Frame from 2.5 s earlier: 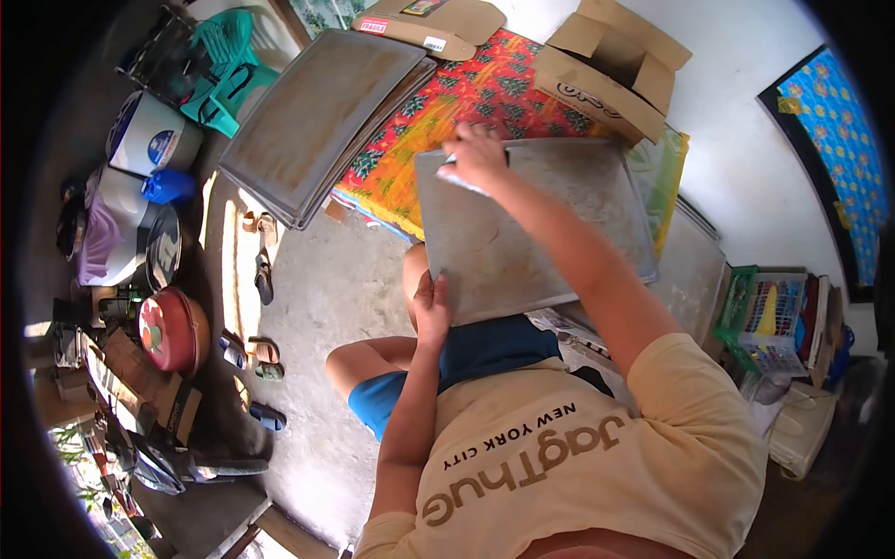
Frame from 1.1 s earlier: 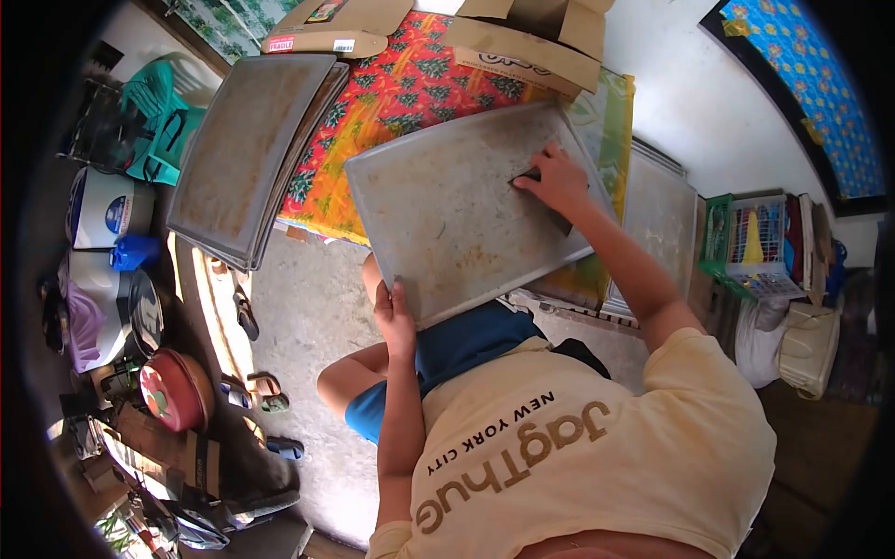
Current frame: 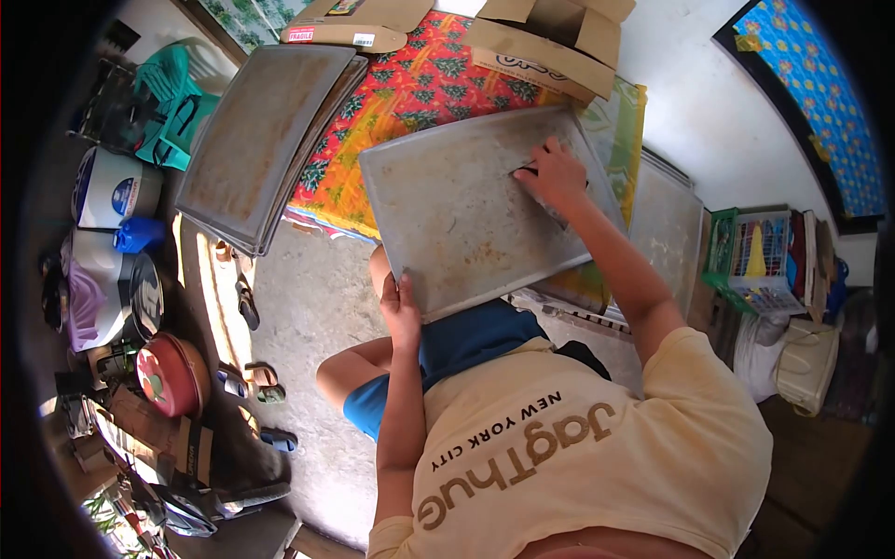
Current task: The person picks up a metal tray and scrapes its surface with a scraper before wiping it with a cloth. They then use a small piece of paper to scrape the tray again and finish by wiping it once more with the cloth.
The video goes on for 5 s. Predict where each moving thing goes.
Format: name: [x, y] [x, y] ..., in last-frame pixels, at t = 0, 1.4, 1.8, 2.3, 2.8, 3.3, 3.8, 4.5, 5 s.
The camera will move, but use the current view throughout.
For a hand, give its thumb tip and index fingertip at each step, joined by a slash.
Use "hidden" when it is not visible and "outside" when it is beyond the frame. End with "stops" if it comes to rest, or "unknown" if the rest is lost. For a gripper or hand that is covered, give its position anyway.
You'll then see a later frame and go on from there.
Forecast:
flat dark metal scraper: [541, 193] [569, 162] [553, 158] [580, 192] [577, 204] [571, 206] [565, 202] [557, 199] [555, 200]
right hand: [516, 178]/[534, 165] [550, 140]/[567, 124] [533, 134]/[551, 122] [562, 166]/[583, 160] [566, 182]/[587, 174] [558, 186]/[577, 174] [549, 184]/[567, 169] [540, 183]/[554, 166] [535, 187]/[549, 166]

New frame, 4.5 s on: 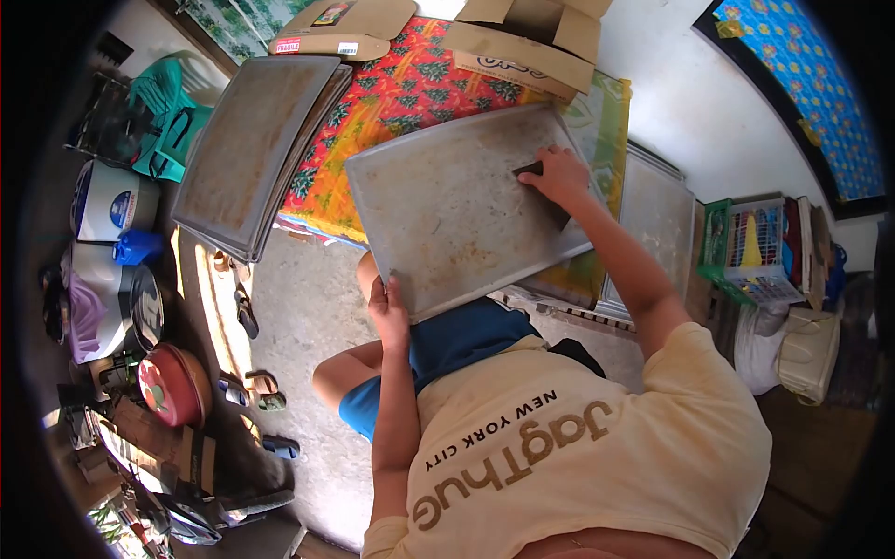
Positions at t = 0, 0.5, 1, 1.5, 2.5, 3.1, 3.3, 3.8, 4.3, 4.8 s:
flat dark metal scraper: [541, 196] [539, 196] [590, 188] [569, 190] [525, 205] [499, 229] [528, 193] [522, 191] [499, 217] [488, 237]
right hand: [523, 181]/[537, 163] [518, 184]/[531, 164] [570, 165]/[592, 157] [547, 170]/[566, 157] [507, 188]/[521, 165] [476, 216]/[486, 189] [503, 182]/[519, 161] [496, 178]/[509, 155] [474, 213]/[481, 186] [466, 234]/[473, 209]

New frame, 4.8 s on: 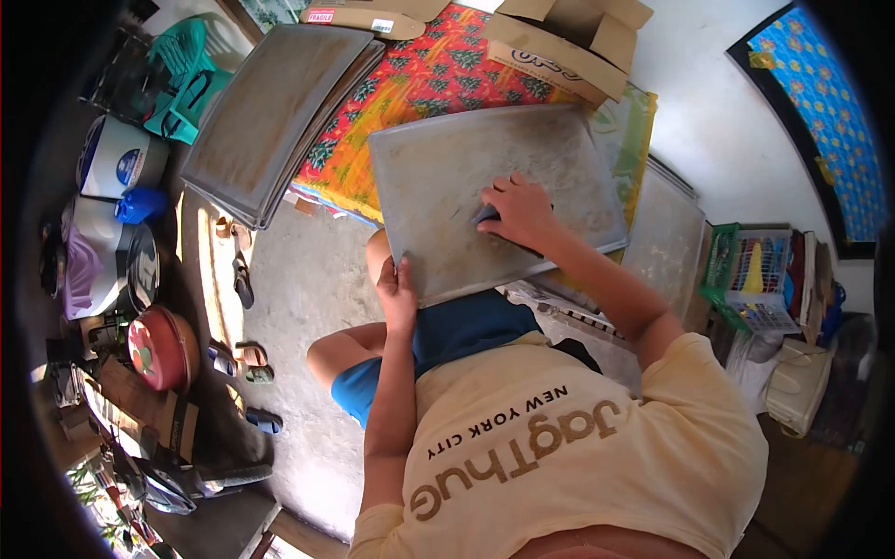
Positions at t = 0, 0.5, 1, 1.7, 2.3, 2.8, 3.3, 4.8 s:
flat dark metal scraper: [506, 229] [618, 210] [599, 196] [596, 149] [556, 148] [492, 197] [563, 154] [470, 215]
right hand: [485, 223]/[494, 199] [607, 183]/[629, 180] [587, 170]/[610, 165] [584, 124]/[606, 123] [536, 128]/[557, 116] [469, 188]/[482, 161] [546, 129]/[566, 118] [447, 227]/[449, 200]

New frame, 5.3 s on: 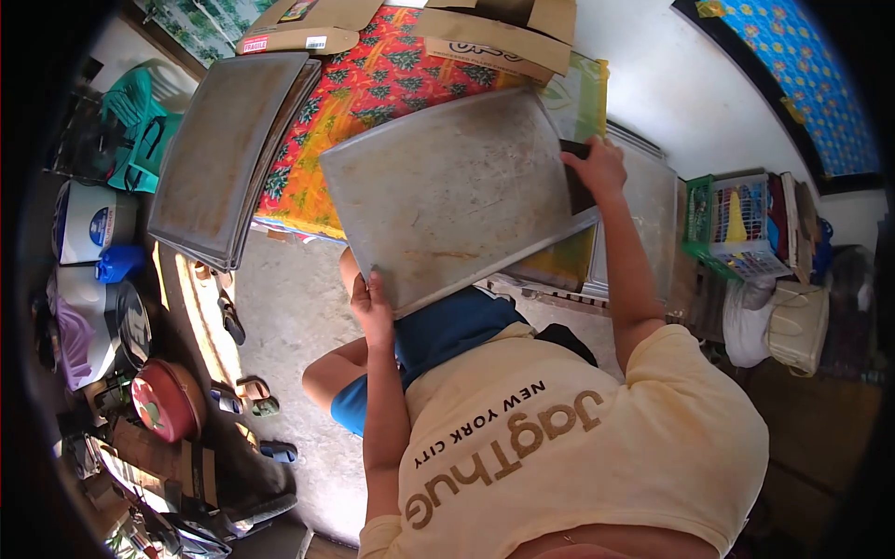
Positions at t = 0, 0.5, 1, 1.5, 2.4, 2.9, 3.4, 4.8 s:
metal baking tray: [447, 196] [446, 196] [448, 195] [449, 200] [452, 187] [448, 193] [440, 208] [429, 170]
flat dark metal scraper: [576, 177] [565, 182] [537, 183] [488, 142] [480, 177] [474, 180] [429, 95] hidden
left hand: [372, 272]/[378, 268] [372, 272]/[376, 268] [373, 273]/[377, 269] [366, 281]/[365, 273] [386, 265]/[376, 251] [378, 268]/[376, 262] [368, 282]/[372, 280] [324, 190]/[331, 180]
right hand: [559, 159]/[583, 149] [550, 166]/[575, 153] [518, 165]/[545, 150] [506, 145]/[502, 134] [511, 148]/[515, 145] [511, 154]/[511, 149] [453, 95]/[449, 88] [376, 212]/[372, 191]

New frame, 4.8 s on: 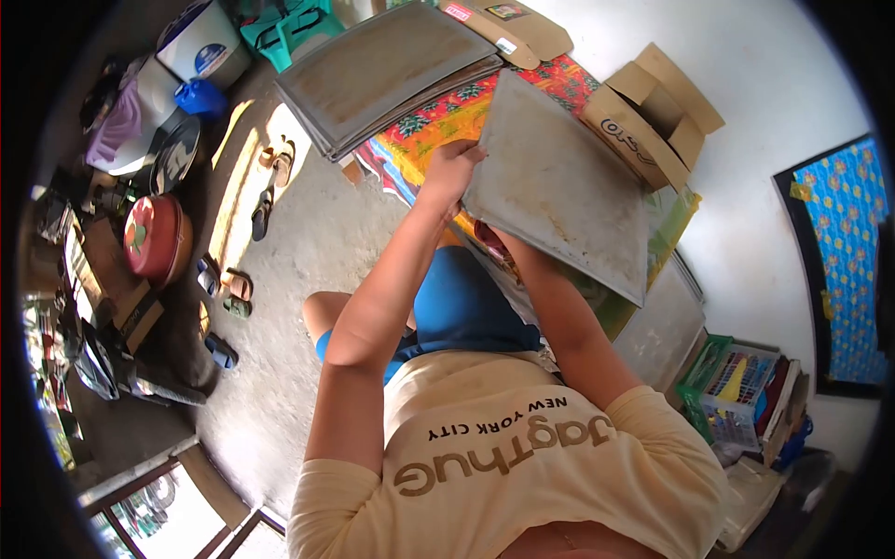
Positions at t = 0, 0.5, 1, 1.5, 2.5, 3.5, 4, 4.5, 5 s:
metal baking tray: [562, 187] [555, 196] [556, 210] [542, 221] [547, 214] [543, 219] [545, 221] [539, 219] [547, 220]
maroon cloth: [487, 235] [525, 290] [492, 235] [617, 275] [495, 212] [598, 195] [637, 219] [637, 288] [660, 328]
left hand: [484, 148]/[486, 146] [459, 170]/[463, 170] [417, 191]/[453, 196] [450, 220]/[450, 217] [430, 211]/[438, 216] [444, 221]/[441, 222] [443, 223]/[439, 220] [441, 223]/[438, 221] [437, 218]/[434, 214]
right hand: [486, 197]/[495, 179] [538, 309]/[529, 292] [449, 247]/[445, 223] [602, 259]/[613, 241] [454, 220]/[451, 196] [565, 171]/[581, 161] [618, 189]/[632, 189] [622, 270]/[633, 266] [667, 296]/[674, 286]

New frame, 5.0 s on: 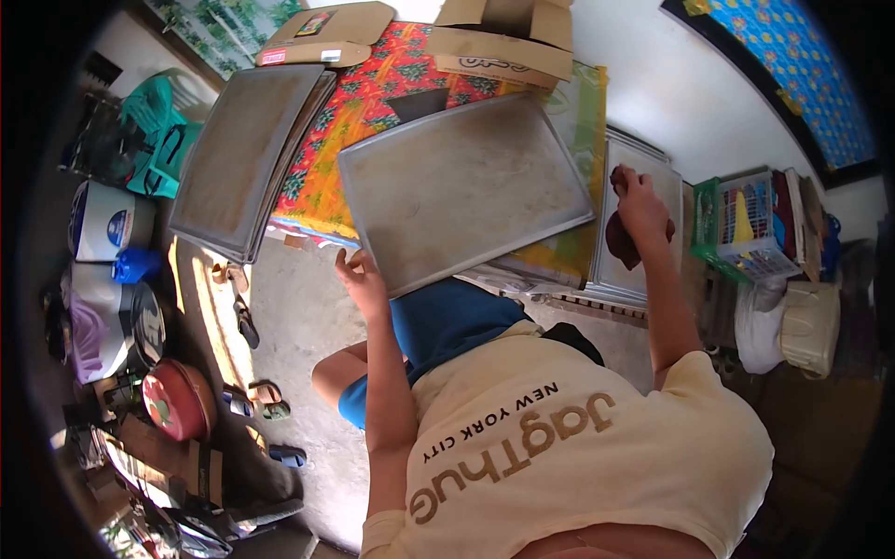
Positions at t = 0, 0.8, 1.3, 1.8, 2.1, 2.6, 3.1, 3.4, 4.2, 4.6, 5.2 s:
maroon cloth: [629, 224] [472, 208] [586, 155] [544, 137] [514, 136] [396, 199] [459, 229] [589, 214] [407, 204] [458, 144] [534, 131]
left hand: [359, 254]/[356, 251] [374, 255]/[363, 233] [363, 251]/[352, 240] [368, 256]/[357, 240] [370, 256]/[359, 239] [336, 250]/[360, 241] [360, 246]/[369, 246] [357, 244]/[371, 251] [350, 252]/[356, 250] [362, 251]/[358, 251] [364, 251]/[361, 252]
right hand: [618, 188]/[620, 174] [444, 223]/[437, 200] [576, 133]/[581, 119] [523, 107]/[535, 97] [467, 111]/[476, 101] [359, 233]/[353, 220] [455, 272]/[444, 269] [574, 230]/[564, 224] [375, 242]/[356, 229] [424, 151]/[418, 128] [499, 121]/[496, 104]

